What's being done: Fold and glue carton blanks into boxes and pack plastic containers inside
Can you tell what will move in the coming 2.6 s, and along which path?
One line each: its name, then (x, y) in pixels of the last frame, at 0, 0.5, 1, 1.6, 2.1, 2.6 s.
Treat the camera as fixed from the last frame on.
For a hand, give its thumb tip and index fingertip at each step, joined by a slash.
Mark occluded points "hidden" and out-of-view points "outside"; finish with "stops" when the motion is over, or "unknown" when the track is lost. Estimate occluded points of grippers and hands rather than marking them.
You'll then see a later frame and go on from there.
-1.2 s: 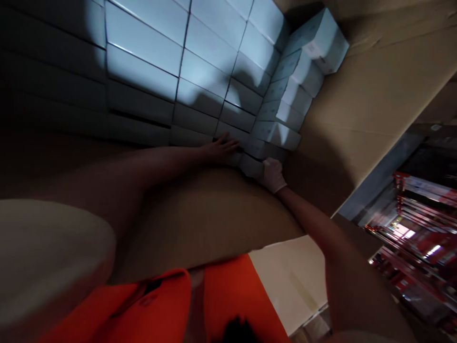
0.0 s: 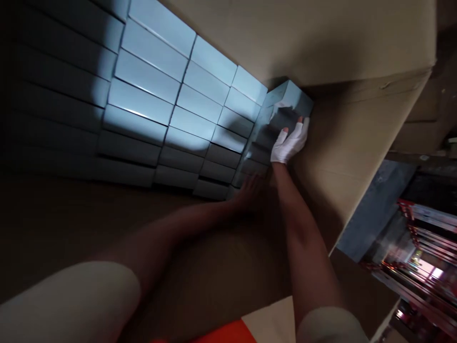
stack of light blue boxes: (270, 135) (268, 131) (270, 131) (272, 134) (273, 149) (266, 150)
right hand: (285, 131)/(297, 122) (248, 157)/(261, 148) (246, 160)/(256, 150) (253, 146)/(264, 138) (298, 112)/(308, 101) (274, 111)/(290, 106)

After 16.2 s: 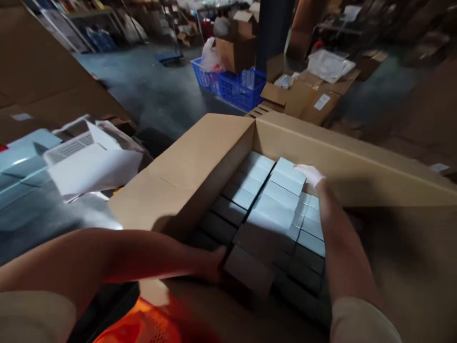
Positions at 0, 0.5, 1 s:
stack of light blue boxes: (268, 221) (237, 193) hidden

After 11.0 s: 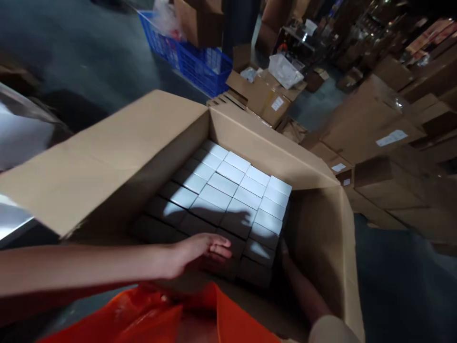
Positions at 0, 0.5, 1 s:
left hand: (221, 235)/(225, 240) outside unknown

